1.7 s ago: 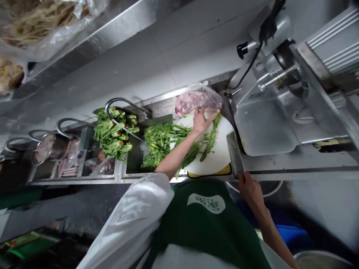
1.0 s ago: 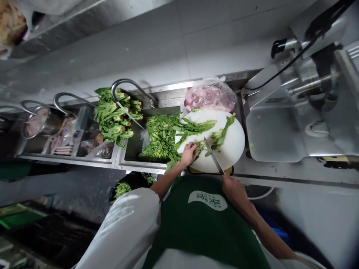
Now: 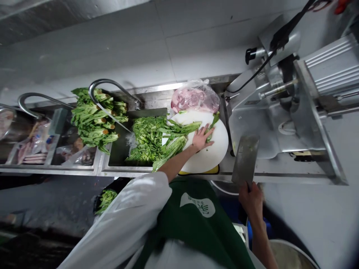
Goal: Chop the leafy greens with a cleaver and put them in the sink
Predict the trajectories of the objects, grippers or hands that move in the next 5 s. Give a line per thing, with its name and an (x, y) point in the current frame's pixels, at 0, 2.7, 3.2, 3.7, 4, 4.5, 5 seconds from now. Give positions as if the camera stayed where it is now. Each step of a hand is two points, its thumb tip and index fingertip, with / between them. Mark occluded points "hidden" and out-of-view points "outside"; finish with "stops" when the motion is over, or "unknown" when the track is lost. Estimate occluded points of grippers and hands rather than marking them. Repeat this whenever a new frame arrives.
steel cleaver: (246, 161) (210, 149) (209, 149) (209, 149) (209, 149) (216, 145) (198, 155)
leafy green trimmings: (211, 129) (114, 143) (52, 227) hidden hidden hidden hidden
left hand: (213, 143)/(212, 131) (115, 142)/(120, 141) (48, 225)/(54, 226) (66, 203)/(65, 201) (160, 157)/(162, 152) (184, 160)/(193, 153) (195, 158)/(196, 156)
right hand: (243, 182)/(241, 185) (212, 165)/(216, 165) unknown

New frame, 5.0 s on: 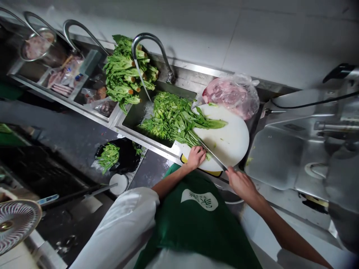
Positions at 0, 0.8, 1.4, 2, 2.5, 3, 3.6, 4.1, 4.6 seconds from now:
steel cleaver: (211, 153) (209, 161) (207, 163) (204, 162) (204, 162) (209, 163) (227, 158) (224, 156) (224, 155)
left hand: (206, 154)/(206, 153) (202, 159)/(202, 158) (200, 161)/(201, 160) (200, 161)/(200, 160) (199, 161)/(200, 159) (199, 160)/(200, 159) (211, 145)/(211, 145) (213, 149)/(213, 149) (213, 149)/(213, 149)
right hand: (228, 173)/(229, 173) (227, 182)/(228, 185) (225, 184)/(225, 182) (224, 184)/(223, 182) (221, 181)/(223, 183) (224, 181)/(226, 184) (243, 181)/(245, 183) (244, 178)/(247, 180) (240, 175)/(243, 177)

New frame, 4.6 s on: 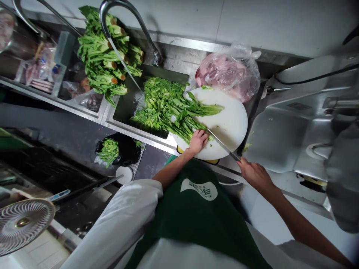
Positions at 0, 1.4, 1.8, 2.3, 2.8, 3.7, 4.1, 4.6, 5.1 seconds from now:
steel cleaver: (220, 143) (194, 150) (212, 137) (207, 152) (206, 152) (203, 157) (204, 156) (226, 151) (217, 150)
left hand: (208, 137)/(208, 137) (206, 110)/(211, 103) (192, 141)/(201, 143) (198, 150)/(198, 149) (199, 148)/(200, 148) (195, 152)/(196, 150) (195, 152)/(195, 150) (200, 142)/(202, 139) (206, 144)/(207, 144)
right hand: (236, 162)/(240, 164) (212, 164)/(213, 165) (222, 154)/(224, 157) (224, 173)/(226, 175) (219, 170)/(221, 173) (217, 178)/(219, 180) (216, 176)/(218, 179) (236, 175)/(238, 179) (233, 174)/(235, 176)

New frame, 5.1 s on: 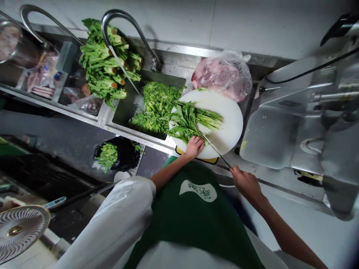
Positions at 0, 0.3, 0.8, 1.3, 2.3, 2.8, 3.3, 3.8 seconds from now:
steel cleaver: (215, 149) (216, 148) (213, 145) (214, 145) (234, 137) (231, 127) (224, 125) (208, 121)
bunch of long leafy greens: (192, 123) (191, 124) (191, 123) (192, 123) (197, 124) (201, 119) (198, 126) (196, 128)
left hand: (204, 143)/(205, 143) (206, 142)/(206, 142) (206, 142)/(207, 142) (206, 142)/(206, 142) (205, 141)/(215, 127) (203, 133)/(213, 113) (210, 133)/(208, 111) (194, 142)/(193, 118)
right hand: (231, 171)/(234, 174) (234, 170)/(236, 172) (231, 165)/(234, 167) (230, 164)/(233, 167) (235, 157)/(235, 159) (229, 149)/(228, 150) (228, 148)/(227, 149) (212, 145)/(211, 142)

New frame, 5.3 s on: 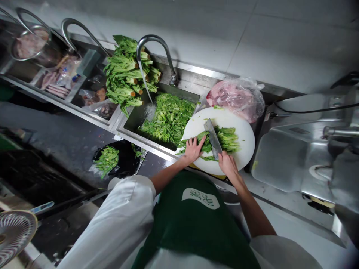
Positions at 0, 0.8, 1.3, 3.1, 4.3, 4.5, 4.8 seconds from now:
steel cleaver: (213, 139) (199, 139) (199, 143) (198, 145) (211, 130) (171, 111) (187, 122)
bunch of long leafy greens: (213, 142) (213, 141) (213, 141) (216, 142) (201, 127) (163, 119) (162, 119)
left hand: (203, 153)/(203, 136) (196, 154)/(194, 143) (191, 157)/(187, 145) (76, 154)/(77, 156) (193, 152)/(196, 139) (162, 136)/(159, 127) (153, 129)/(154, 130)
right hand: (219, 155)/(221, 156) (207, 160)/(207, 160) (208, 162)/(210, 164) (203, 161)/(207, 165) (196, 146)/(198, 144) (173, 132)/(175, 128) (185, 140)/(185, 140)

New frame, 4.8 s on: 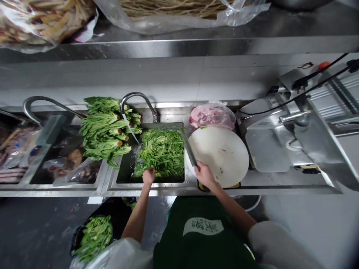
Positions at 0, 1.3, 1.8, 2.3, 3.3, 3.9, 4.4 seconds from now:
steel cleaver: (189, 149) (199, 154) (254, 171) (191, 162) (159, 149) (173, 153) hidden
left hand: (155, 169)/(155, 170) (152, 144)/(147, 143) (152, 205)/(153, 207) (148, 203)/(149, 203) (95, 228)/(102, 223) (117, 124)/(111, 110) (112, 119)/(111, 110)
right hand: (196, 167)/(194, 167) (207, 167)/(207, 170) (255, 185)/(259, 195) (192, 176)/(194, 182) (163, 157)/(164, 158) (181, 169)/(183, 163) unknown

